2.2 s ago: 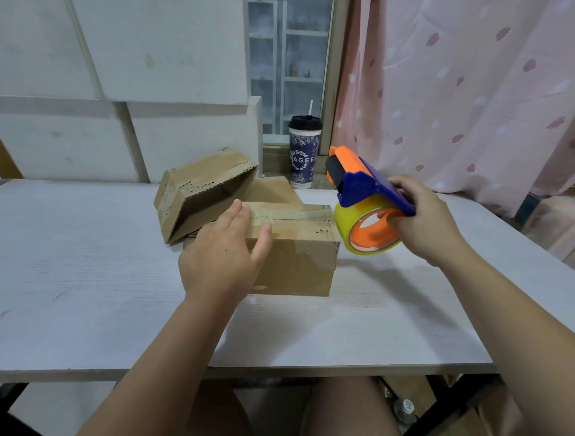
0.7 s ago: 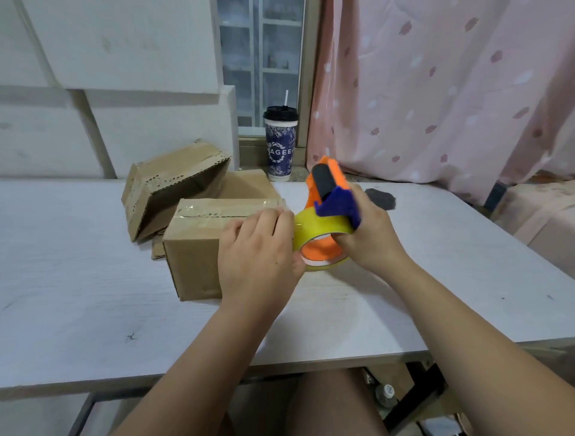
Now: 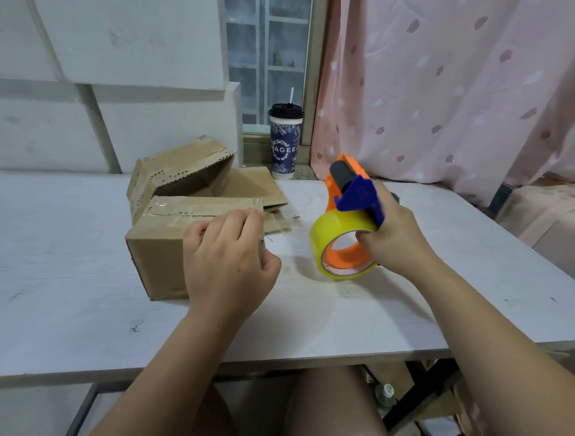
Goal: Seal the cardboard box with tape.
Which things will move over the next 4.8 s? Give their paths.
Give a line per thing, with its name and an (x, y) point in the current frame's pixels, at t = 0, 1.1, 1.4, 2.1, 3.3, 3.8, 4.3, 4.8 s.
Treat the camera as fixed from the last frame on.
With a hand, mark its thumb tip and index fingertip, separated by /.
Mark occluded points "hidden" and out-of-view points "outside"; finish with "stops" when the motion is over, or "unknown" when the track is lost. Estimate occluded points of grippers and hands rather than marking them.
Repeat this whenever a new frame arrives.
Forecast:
small taped cardboard box: (193, 246) (182, 252) (181, 248) (184, 242) hidden (195, 244) (200, 246) (268, 246)
orange and blue tape dispenser with yellow tape: (347, 221) (322, 235) (317, 225) (321, 240) hidden hidden (359, 252) (362, 202)
left hand: (256, 248)/(255, 218) (260, 235)/(246, 206) (257, 226)/(250, 219) (279, 259)/(253, 249) unknown
right hand: (365, 229)/(349, 189) (321, 201)/(282, 194) (310, 197)/(275, 194) (309, 209)/(280, 223) unknown

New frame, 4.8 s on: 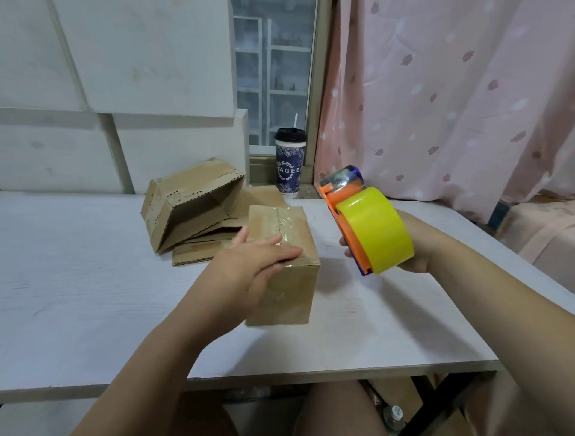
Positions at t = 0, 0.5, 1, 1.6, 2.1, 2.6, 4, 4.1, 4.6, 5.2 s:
orange and blue tape dispenser with yellow tape: (366, 221) (345, 178) (308, 184) (304, 184) (293, 181) (287, 183) (279, 189) stops
left hand: (283, 250)/(312, 247) (276, 247)/(290, 235) (284, 170)/(241, 162) (256, 201)/(259, 199) (239, 226)/(241, 224) (235, 243)/(237, 232) (225, 241)/(223, 236) (226, 245)/(224, 239) (231, 250)/(232, 244) (237, 249)/(231, 256)
right hand: (351, 229)/(342, 230) (342, 188)/(347, 175) (317, 197)/(318, 136) (327, 211)/(319, 140) (298, 222)/(301, 190) (284, 198)/(292, 180) (291, 216)/(286, 186) (284, 211)/(282, 180) (288, 199)/(279, 172) (294, 213)/(284, 180)

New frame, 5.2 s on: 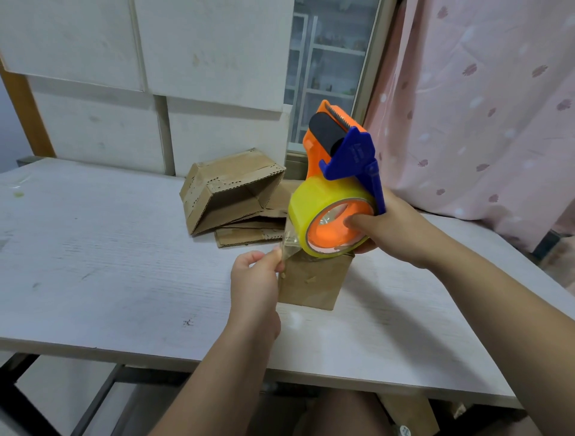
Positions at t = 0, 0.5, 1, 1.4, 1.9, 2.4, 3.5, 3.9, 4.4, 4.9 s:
small taped cardboard box: (313, 270) (313, 270) (313, 265) (314, 264) (314, 263) (313, 251) (309, 249) (307, 247) (302, 242) (296, 238)
orange and blue tape dispenser with yellow tape: (335, 184) (335, 184) (340, 190) (350, 186) (338, 191) (369, 204) (383, 231) (379, 239) (373, 240) (371, 242)
left hand: (279, 243)/(273, 249) (295, 270)/(281, 226) (320, 261)/(290, 221) (295, 244)/(294, 226) (287, 251)/(296, 246) (289, 253)/(295, 247) (290, 253)/(296, 249) (292, 252)/(296, 249) (322, 266)/(312, 244) (325, 241)/(315, 241)
right hand: (343, 214)/(342, 180) (344, 212)/(341, 175) (352, 218)/(346, 195) (360, 219)/(351, 192) (357, 219)/(343, 186) (403, 211)/(376, 183) (404, 235)/(384, 212) (392, 262)/(375, 232) (380, 263)/(369, 235) (371, 265)/(374, 209)

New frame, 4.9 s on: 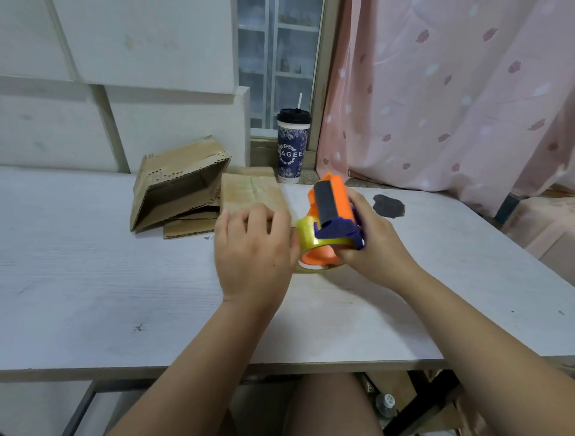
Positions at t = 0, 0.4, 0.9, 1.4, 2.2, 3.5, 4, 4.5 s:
orange and blue tape dispenser with yellow tape: (329, 223) (336, 220) (356, 219) (355, 245) (352, 222) (352, 284) (374, 259) (396, 233)
left hand: (280, 227)/(269, 228) (270, 232)/(264, 228) (267, 233)/(262, 229) (276, 251)/(255, 229) (305, 252)/(280, 221) (303, 280)/(260, 253) (298, 224)/(280, 201) (295, 242)/(283, 209)
right hand: (332, 246)/(328, 189) (351, 239)/(337, 191) (372, 232)/(353, 180) (364, 243)/(328, 202) (342, 198)/(321, 199) (350, 300)/(327, 305) unknown

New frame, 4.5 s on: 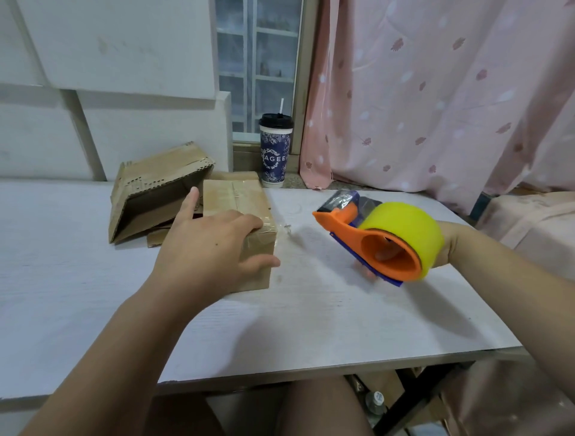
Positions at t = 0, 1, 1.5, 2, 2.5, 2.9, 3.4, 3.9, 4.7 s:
orange and blue tape dispenser with yellow tape: (381, 237) (341, 238) (346, 233) stops
left hand: (282, 249)/(269, 215) (243, 245)/(253, 236) (246, 237)/(247, 230) (246, 240)/(245, 238) (246, 237)/(251, 240) (249, 238)/(250, 244) (252, 239)/(251, 243) (261, 262)/(256, 221) (205, 245)/(217, 230)
right hand: (413, 263)/(363, 259) (353, 234)/(353, 232) (297, 214)/(278, 198) (271, 253)/(272, 221) (275, 241)/(266, 232) (277, 236)/(286, 237) (306, 232)/(307, 214) (286, 226)/(290, 202) (274, 246)/(264, 221)

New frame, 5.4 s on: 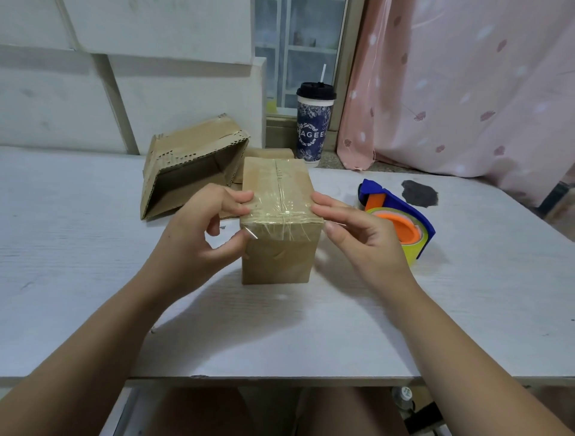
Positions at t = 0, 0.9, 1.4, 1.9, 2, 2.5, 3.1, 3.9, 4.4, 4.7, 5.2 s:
small taped cardboard box: (280, 221) (281, 222) (280, 224) (279, 222) (279, 222) (279, 221) (278, 221) (281, 222) (284, 222) (286, 222) (299, 243)
left hand: (251, 228)/(251, 214) (261, 227)/(267, 203) (269, 208)/(285, 198) (287, 221)/(289, 204) (283, 222)/(285, 203) (263, 218)/(280, 202) (264, 222)/(277, 194) (270, 226)/(282, 202) (275, 223)/(288, 204) (284, 224)/(293, 207) (284, 217)/(289, 203)
right hand: (322, 226)/(311, 209) (313, 229)/(314, 217) (318, 211)/(285, 194) (288, 226)/(283, 197) (292, 226)/(284, 193) (296, 226)/(288, 198) (311, 214)/(300, 191) (335, 236)/(338, 210) (344, 244)/(344, 210) (332, 244)/(337, 214) (321, 222)/(312, 220)

